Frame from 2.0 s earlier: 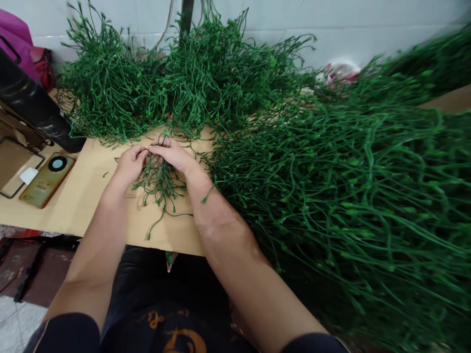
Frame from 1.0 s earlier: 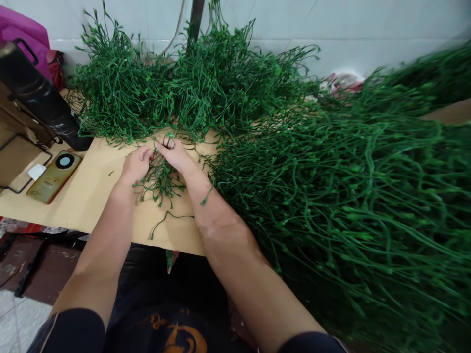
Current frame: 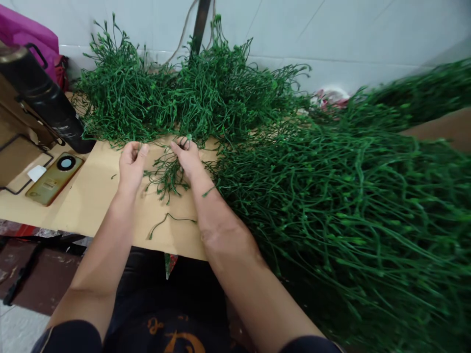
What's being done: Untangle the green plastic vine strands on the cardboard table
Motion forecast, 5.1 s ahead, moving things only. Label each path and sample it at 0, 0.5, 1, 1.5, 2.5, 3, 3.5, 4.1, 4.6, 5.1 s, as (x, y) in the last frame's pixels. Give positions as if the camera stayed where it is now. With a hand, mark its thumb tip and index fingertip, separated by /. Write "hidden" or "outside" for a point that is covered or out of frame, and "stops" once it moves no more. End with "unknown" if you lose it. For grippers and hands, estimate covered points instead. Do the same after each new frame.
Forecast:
small bunch of green vine strands: (169, 174) (163, 181) (167, 181) (170, 182) (172, 173) (175, 160) (158, 170) (163, 167) (169, 174) (169, 166)
left hand: (148, 143)/(148, 151) (154, 157)/(154, 166) (251, 159)/(252, 169) (195, 132)/(199, 125) (166, 157)/(160, 166) (163, 146)/(155, 161) (145, 135)/(144, 146) (129, 126)/(137, 140) (195, 140)/(195, 136) (164, 154)/(157, 163)
right hand: (168, 142)/(177, 148) (156, 146)/(164, 152) unknown

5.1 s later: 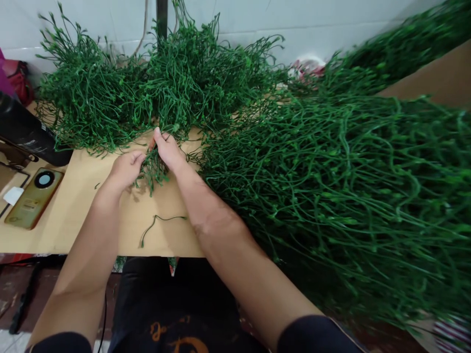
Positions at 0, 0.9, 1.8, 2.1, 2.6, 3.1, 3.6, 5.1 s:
small bunch of green vine strands: (152, 168) (153, 166) (143, 156) (146, 163) (142, 158) (140, 154) (141, 153) (143, 143)
right hand: (150, 122)/(153, 145) (148, 126)/(153, 147) (139, 133)/(146, 146) (135, 140)/(146, 151) (134, 142)/(142, 152) (141, 133)/(141, 146) (139, 131)/(136, 144) (155, 131)/(157, 138)

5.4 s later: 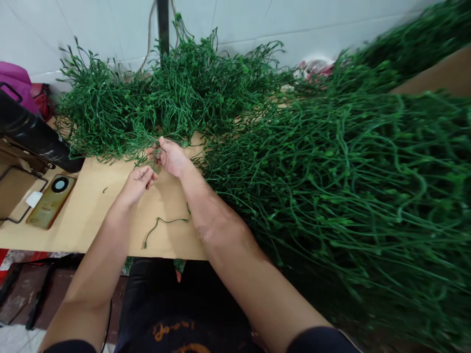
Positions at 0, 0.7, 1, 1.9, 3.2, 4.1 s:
small bunch of green vine strands: (149, 153) (146, 151) (148, 148) (147, 154) (138, 155) (137, 160)
left hand: (158, 165)/(154, 178) (147, 160)/(147, 172) (146, 161)/(146, 171) (153, 173)/(150, 182) (142, 169)/(144, 177) (133, 171)/(137, 170)
right hand: (156, 134)/(155, 145) (154, 133)/(153, 145) (163, 127)/(171, 142) (154, 143)/(158, 151) (144, 144)/(144, 154) (135, 165)/(141, 171)

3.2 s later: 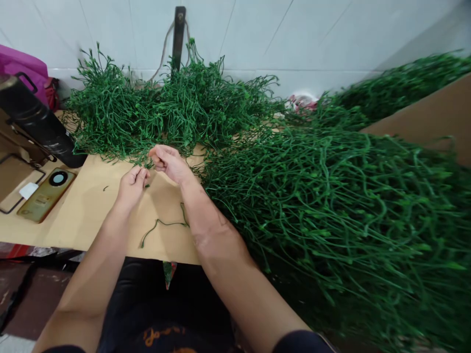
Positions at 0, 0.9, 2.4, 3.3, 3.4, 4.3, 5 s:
left hand: (147, 170)/(148, 178) (137, 171)/(141, 171) (141, 168)/(141, 181) (164, 187)/(156, 200) (168, 192)/(160, 204) (147, 155)/(147, 166) (285, 154)/(272, 154)
right hand: (153, 147)/(150, 157) (139, 165)/(145, 172) (140, 159)/(151, 166) (160, 150)/(169, 159) (165, 147)/(173, 157) (143, 157)/(152, 165) (156, 138)/(150, 155)

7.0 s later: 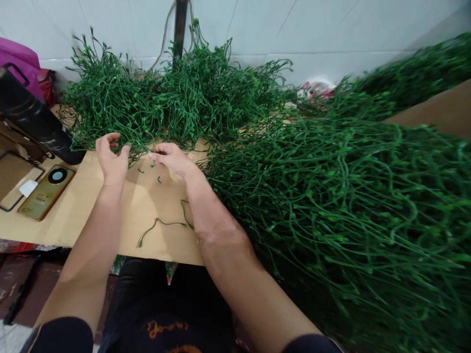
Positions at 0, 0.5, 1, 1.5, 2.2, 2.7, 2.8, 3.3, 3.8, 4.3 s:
small bunch of green vine strands: (140, 151) (152, 150) (146, 148) (145, 149) (147, 147) (141, 158) (142, 151) (149, 152) (153, 158) (159, 159)
left hand: (128, 146)/(118, 137) (151, 155)/(152, 154) (132, 136)/(142, 144) (125, 128)/(134, 150) (163, 149)/(154, 166) (186, 194)/(190, 192) (164, 165)/(169, 167) (149, 156)/(150, 164) (158, 169)/(157, 176) (157, 157)/(157, 168)
right hand: (146, 156)/(157, 159) (153, 135)/(163, 147) (147, 140)/(154, 152) (143, 136)/(156, 152) (158, 143)/(165, 152) (152, 141)/(157, 152) (154, 141)/(158, 151) (148, 149)/(158, 156) (156, 140)/(166, 152) (153, 141)/(159, 151)

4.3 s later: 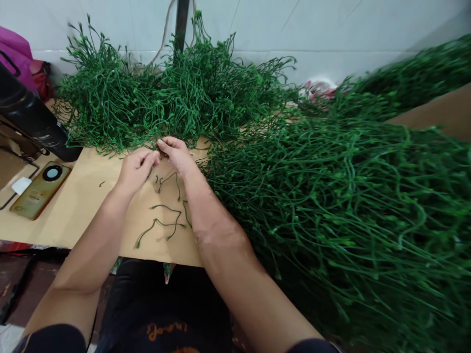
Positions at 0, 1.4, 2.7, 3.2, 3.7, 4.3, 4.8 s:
small bunch of green vine strands: (158, 157) (150, 169) (148, 169) (155, 179) (158, 182) (156, 181) (156, 177)
left hand: (155, 155)/(156, 166) (153, 161)/(148, 170) (146, 153)/(140, 146) (130, 133)/(130, 152) unknown
right hand: (152, 139)/(157, 149) (149, 143)/(158, 151) (147, 142)/(156, 154) (138, 148)/(156, 159) (160, 135)/(171, 149) (150, 147)/(159, 157) (157, 135)/(160, 139)

